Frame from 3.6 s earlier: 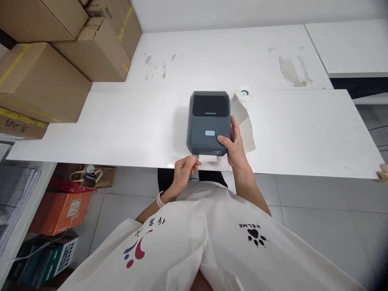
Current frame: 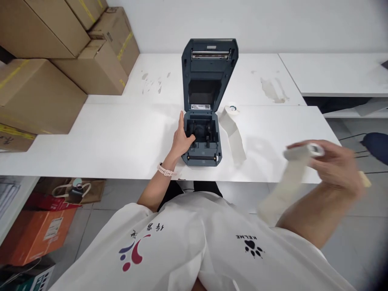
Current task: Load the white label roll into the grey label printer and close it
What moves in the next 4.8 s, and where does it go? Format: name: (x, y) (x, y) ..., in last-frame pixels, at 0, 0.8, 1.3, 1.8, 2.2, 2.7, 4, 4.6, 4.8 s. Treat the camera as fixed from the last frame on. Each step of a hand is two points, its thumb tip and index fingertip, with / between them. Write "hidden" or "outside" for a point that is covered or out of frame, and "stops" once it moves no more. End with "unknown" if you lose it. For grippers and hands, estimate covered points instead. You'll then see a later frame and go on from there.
grey label printer with hinged lid: (202, 116) (201, 116) (200, 116) (199, 112) (200, 115) (200, 115) (200, 117) (203, 137) (204, 136)
small narrow white label roll: (307, 151) (243, 132) stops
large wide white label roll: (232, 112) (233, 112) (227, 108) (199, 129) (197, 130) (200, 131) stops
left hand: (200, 132)/(181, 109) (191, 132)/(177, 113) (191, 133)/(179, 115) (189, 134)/(179, 115) (190, 134)/(181, 115) (189, 135)/(182, 116) (197, 160)/(182, 142) unknown
right hand: (297, 154)/(296, 148) (231, 121)/(229, 106) (220, 114)/(217, 107) (196, 140)/(192, 124) (195, 157)/(188, 143) (192, 165)/(193, 155) (251, 66)/(252, 52) (214, 147)/(214, 137) (212, 148)/(223, 130)

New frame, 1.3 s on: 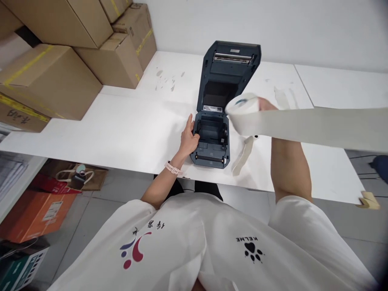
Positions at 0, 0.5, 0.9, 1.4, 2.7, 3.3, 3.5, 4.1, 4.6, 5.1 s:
grey label printer with hinged lid: (213, 116) (212, 113) (212, 115) (213, 115) (213, 117) (214, 137) stops
large wide white label roll: (244, 112) (210, 129) stops
left hand: (201, 133)/(191, 114) (199, 134)/(191, 114) (200, 133)/(193, 114) (199, 135)/(194, 115) (206, 159)/(191, 140) unknown
right hand: (235, 117)/(232, 110) (205, 139)/(203, 124) (204, 156)/(199, 142) (199, 164)/(201, 154) (274, 72)/(275, 58) (226, 148)/(225, 139) (222, 150)/(235, 133) (222, 150)/(231, 137) (220, 147)/(232, 131) (216, 143)/(235, 123)

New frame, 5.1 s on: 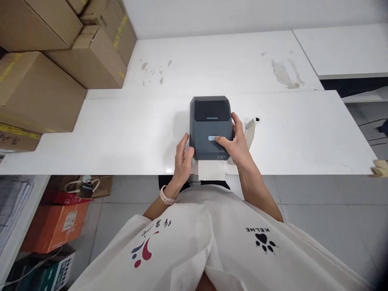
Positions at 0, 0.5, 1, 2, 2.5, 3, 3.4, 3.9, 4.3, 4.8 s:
grey label printer with hinged lid: (212, 129) (212, 129) (210, 105) stops
small narrow white label roll: (255, 121) (255, 121) (255, 121) (255, 121) (255, 121) (253, 124) (209, 117) (205, 126) stops
large wide white label roll: (209, 123) (209, 123) (209, 123) (229, 110) (244, 93) (241, 94) stops
left hand: (191, 147)/(187, 134) (189, 149)/(187, 135) (194, 128)/(188, 116) (193, 130)/(191, 120) (193, 130)/(192, 120) (193, 130)/(192, 120) (193, 130)/(191, 120) (195, 130)/(192, 120) (199, 127)/(192, 120) (200, 126)/(192, 120)
right hand: (215, 135)/(232, 110) (241, 140)/(233, 125) (242, 73)/(254, 42) (229, 129)/(215, 94) (234, 98)/(240, 82) (251, 131)/(249, 120) (211, 123)/(201, 115) (209, 139)/(203, 136) (211, 153)/(204, 146) (210, 153)/(204, 147)

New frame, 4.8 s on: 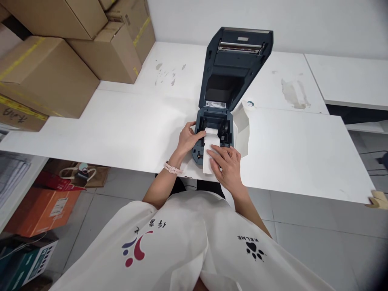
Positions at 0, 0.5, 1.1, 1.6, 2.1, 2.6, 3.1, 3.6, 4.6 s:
grey label printer with hinged lid: (216, 112) (216, 112) (216, 113) (216, 113) (216, 134) (217, 134) (215, 135) (215, 126) (216, 109)
left hand: (206, 131)/(198, 124) (205, 131)/(199, 124) (202, 133)/(193, 125) (183, 139)/(189, 138) (206, 140)/(202, 131) (203, 151)/(196, 141) (215, 171)/(212, 182) (191, 155)/(191, 167) (199, 135)/(197, 109)
right hand: (212, 158)/(206, 152) (211, 159)/(208, 154) (221, 162)/(219, 144) (312, 18)/(255, 34) (222, 147)/(241, 126) (223, 148)/(234, 130) (220, 144)/(237, 125) unknown

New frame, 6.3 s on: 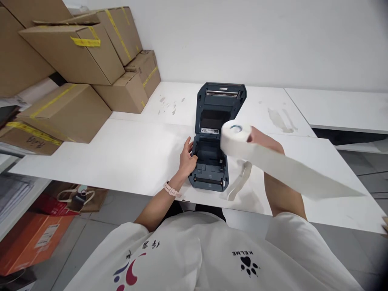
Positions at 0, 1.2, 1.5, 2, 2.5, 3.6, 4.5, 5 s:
grey label printer with hinged lid: (210, 137) (210, 137) (210, 137) (211, 138) (210, 139) (211, 158) stops
large wide white label roll: (236, 137) (209, 151) stops
left hand: (196, 158)/(190, 137) (197, 157)/(193, 139) (198, 156)/(193, 139) (203, 165)/(193, 151) (206, 180)/(191, 161) (202, 172)/(197, 162) (193, 187)/(186, 201) (187, 173)/(189, 161)
right hand: (228, 145)/(228, 132) (203, 183)/(201, 171) (203, 183)/(200, 170) (202, 187)/(203, 176) (255, 126)/(258, 108) (218, 174)/(226, 159) (214, 166)/(231, 145) (235, 174)/(235, 157)

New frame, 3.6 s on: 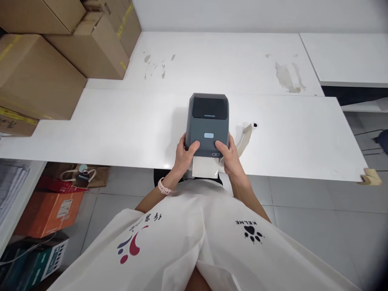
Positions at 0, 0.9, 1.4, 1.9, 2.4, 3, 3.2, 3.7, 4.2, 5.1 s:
grey label printer with hinged lid: (209, 125) (208, 127) (209, 125) (212, 120) (208, 101) (207, 99) (208, 102) stops
small narrow white label roll: (253, 127) (253, 127) (253, 127) (253, 127) (253, 127) (253, 127) (253, 127) (253, 127) (250, 126) (200, 122)
large wide white label roll: (207, 120) (207, 120) (207, 120) (207, 120) (207, 120) (210, 119) (258, 92) (247, 93) stops
left hand: (199, 139)/(194, 131) (191, 156)/(184, 170) (184, 142)/(184, 130) (178, 132)/(184, 117) (190, 126)/(190, 116) stops
right hand: (217, 142)/(224, 125) (212, 133)/(231, 107) (235, 138)/(235, 121) (246, 128)/(240, 106) (222, 74)/(249, 26) (209, 130)/(200, 100) (250, 103)/(251, 69) (243, 101)/(253, 80) (245, 136)/(240, 131) (198, 169)/(193, 144)

